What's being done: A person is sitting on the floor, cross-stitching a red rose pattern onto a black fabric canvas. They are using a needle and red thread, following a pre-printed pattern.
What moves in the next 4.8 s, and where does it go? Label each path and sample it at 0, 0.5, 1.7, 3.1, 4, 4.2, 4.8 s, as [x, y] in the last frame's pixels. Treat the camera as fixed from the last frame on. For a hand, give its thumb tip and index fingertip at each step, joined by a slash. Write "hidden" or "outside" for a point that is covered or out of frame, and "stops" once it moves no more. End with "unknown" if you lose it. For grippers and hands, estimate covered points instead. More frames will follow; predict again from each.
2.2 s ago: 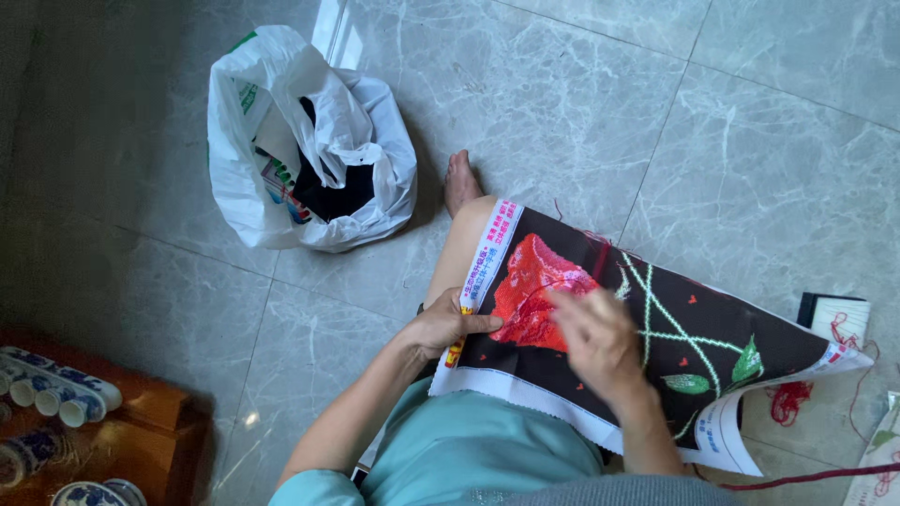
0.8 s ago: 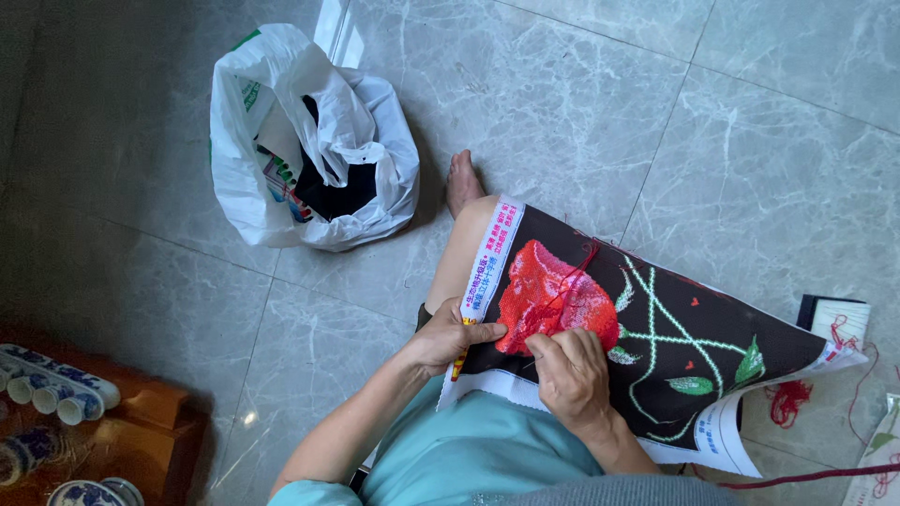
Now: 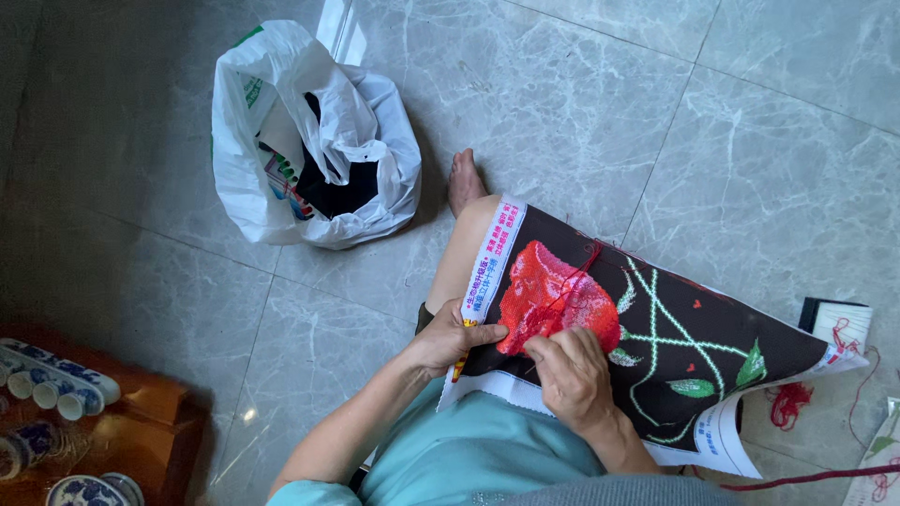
needle with red thread: [525, 346] [518, 353] [516, 352] [511, 359] [529, 339] stops
left hand: [507, 333]/[511, 312] [508, 334]/[511, 314] [519, 347]/[512, 324] [511, 323]/[510, 314] [510, 325]/[511, 316] [513, 342]/[512, 324] [509, 338]/[510, 326]
right hand: [533, 345]/[528, 344] [525, 355]/[522, 351] [521, 358]/[520, 351] [517, 364]/[515, 358] [540, 339]/[532, 336] [536, 337]/[533, 333] [534, 346]/[530, 340]

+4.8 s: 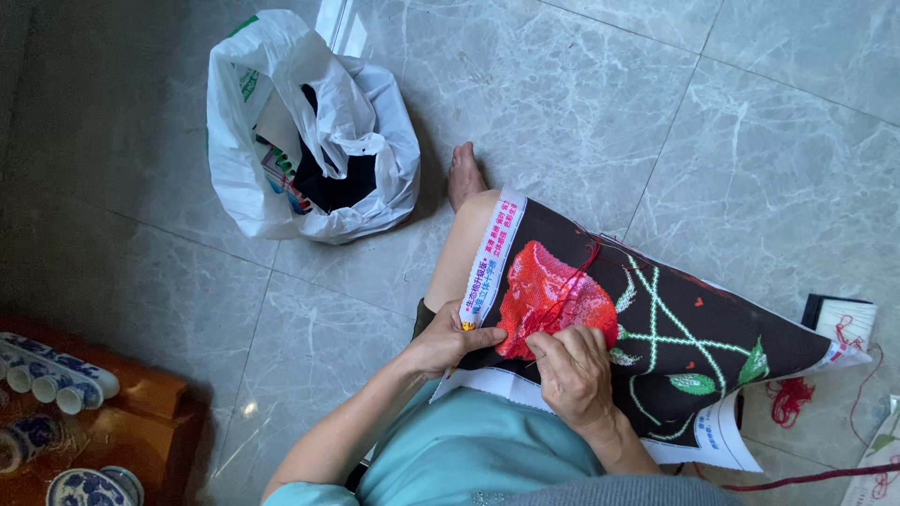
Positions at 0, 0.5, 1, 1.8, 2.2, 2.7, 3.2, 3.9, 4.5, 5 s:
needle with red thread: [526, 339] [518, 328] [518, 358] [522, 345] [518, 344] [519, 345] [516, 346] [516, 348] stops
left hand: [507, 335]/[509, 323] [504, 334]/[504, 324] [506, 336]/[508, 317] [510, 351]/[514, 328] [511, 350]/[513, 335] [509, 351]/[513, 332] [508, 352]/[511, 326] [512, 353]/[507, 341] [512, 352]/[474, 340] [511, 353]/[486, 343]
right hand: [532, 343]/[529, 337] [524, 330]/[520, 323] [522, 365]/[522, 356] [539, 351]/[525, 345] [555, 354]/[522, 344] [556, 356]/[521, 342] [541, 352]/[522, 342] [530, 365]/[519, 345] [539, 357]/[525, 349] [537, 358]/[527, 348]

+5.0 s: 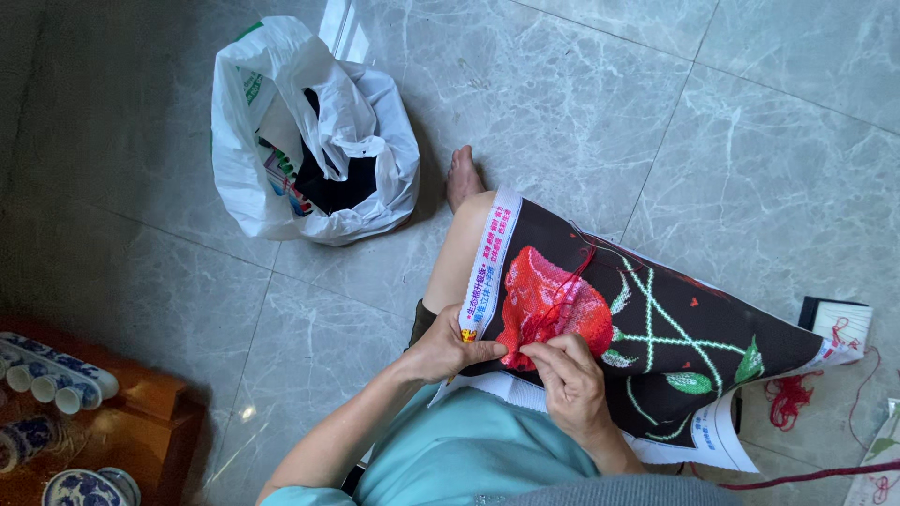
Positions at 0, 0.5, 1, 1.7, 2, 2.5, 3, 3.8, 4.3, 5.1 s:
needle with red thread: [519, 349] [522, 351] [528, 354] [511, 349] [497, 342] [384, 412] [397, 382] [413, 347] [802, 325] [512, 344]
left hand: [508, 350]/[484, 341] [513, 348]/[475, 341] [512, 354]/[499, 343] [496, 325]/[500, 325] [494, 318]/[497, 317] [526, 341]/[513, 328] [439, 344]/[442, 265] [297, 290]/[289, 269] [404, 337]/[418, 308] [439, 344]/[464, 330]
right hand: [535, 355]/[524, 346] [537, 355]/[525, 348] [531, 359]/[534, 349] [523, 351]/[516, 355] [509, 348]/[507, 342] [389, 424]/[376, 427] outside/[347, 505] [572, 381]/[571, 374] [892, 333]/[884, 324] [510, 353]/[514, 355]

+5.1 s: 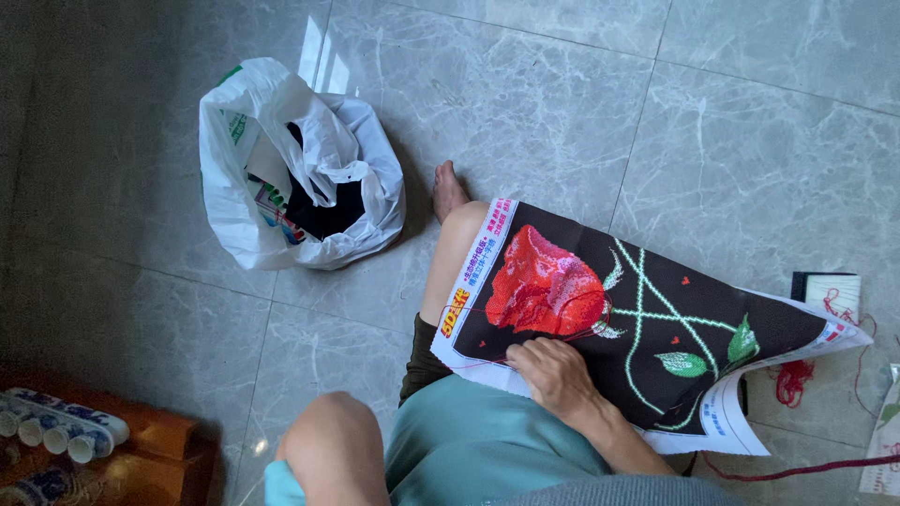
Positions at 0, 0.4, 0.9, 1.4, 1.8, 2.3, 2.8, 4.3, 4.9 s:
needle with red thread: [512, 351] [580, 367] [729, 360] [530, 340] [519, 338] [504, 370] [519, 367] stops
left hand: [437, 358]/[461, 342] [476, 276]/[454, 270] [470, 325]/[480, 305] [498, 331]/[504, 319] [498, 347]/[499, 338] [500, 342]/[503, 325] [506, 362]/[505, 339] [511, 371]/[510, 348] [510, 370]/[508, 346]
right hand: [510, 361]/[515, 362] [573, 383]/[575, 395] [743, 361]/[743, 365] [531, 352]/[534, 322] [523, 339]/[524, 340] [516, 370]/[505, 371] [533, 386]/[528, 364] [532, 373]/[521, 363] [531, 371]/[518, 362]

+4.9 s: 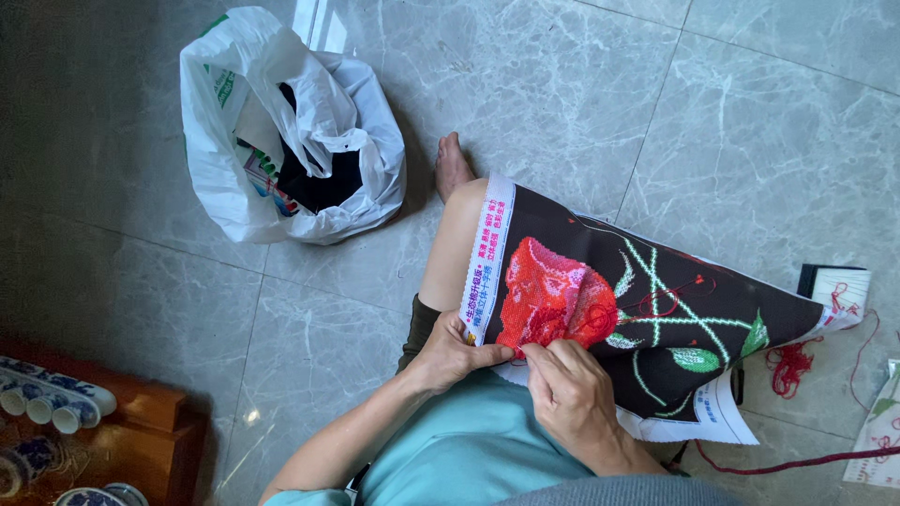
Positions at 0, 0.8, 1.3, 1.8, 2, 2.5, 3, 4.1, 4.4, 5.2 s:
needle with red thread: [520, 349] [510, 326] [509, 314] [504, 307] [503, 304] [504, 304] [506, 305] [509, 312] stops
left hand: [513, 354]/[512, 329] [507, 364]/[508, 320] [511, 326]/[506, 297] [525, 334]/[516, 293] [523, 334]/[515, 292] [526, 335]/[516, 301] [523, 337]/[513, 307] [521, 340]/[510, 313] [520, 340]/[510, 313] [527, 340]/[515, 318]
right hand: [536, 356]/[523, 347] [518, 330]/[525, 336] [512, 311]/[512, 312] [511, 301]/[507, 303] [512, 299]/[507, 304] [511, 297]/[509, 303] [513, 299]/[507, 304] stops

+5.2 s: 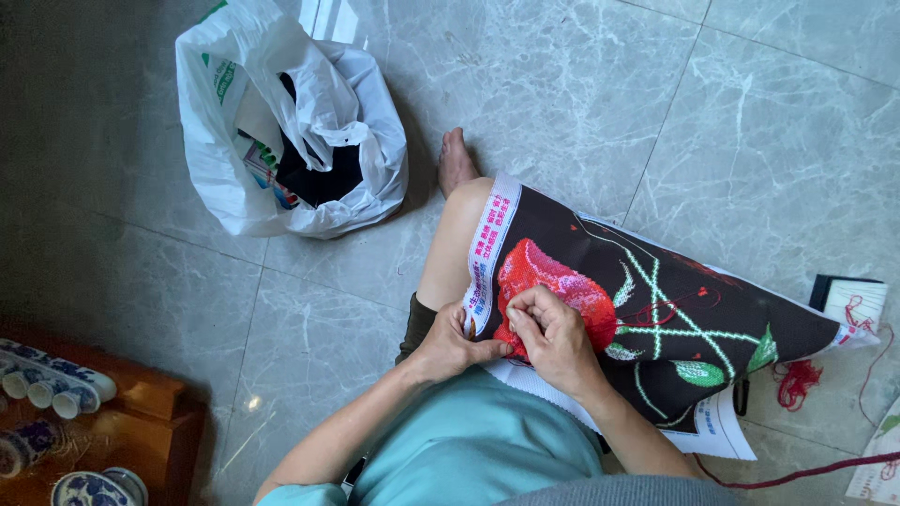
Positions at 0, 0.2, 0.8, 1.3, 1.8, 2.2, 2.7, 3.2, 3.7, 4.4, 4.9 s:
left hand: [522, 350]/[511, 326] [521, 349]/[512, 326] [516, 345]/[508, 321] [518, 341]/[507, 321] [525, 344]/[512, 322] [517, 346]/[506, 326] [524, 347]/[510, 324] [528, 347]/[510, 326] [529, 347]/[517, 321] [540, 347]/[526, 312] [534, 352]/[523, 313]
right hand: [514, 311]/[509, 315] [514, 313]/[509, 314] [515, 312]/[511, 309] [518, 312]/[515, 310] [521, 316]/[520, 313] [524, 314]/[525, 313] [525, 317]/[526, 318] [526, 318]/[525, 317] [527, 321]/[528, 321] [525, 313]/[528, 315] [528, 311]/[529, 311]

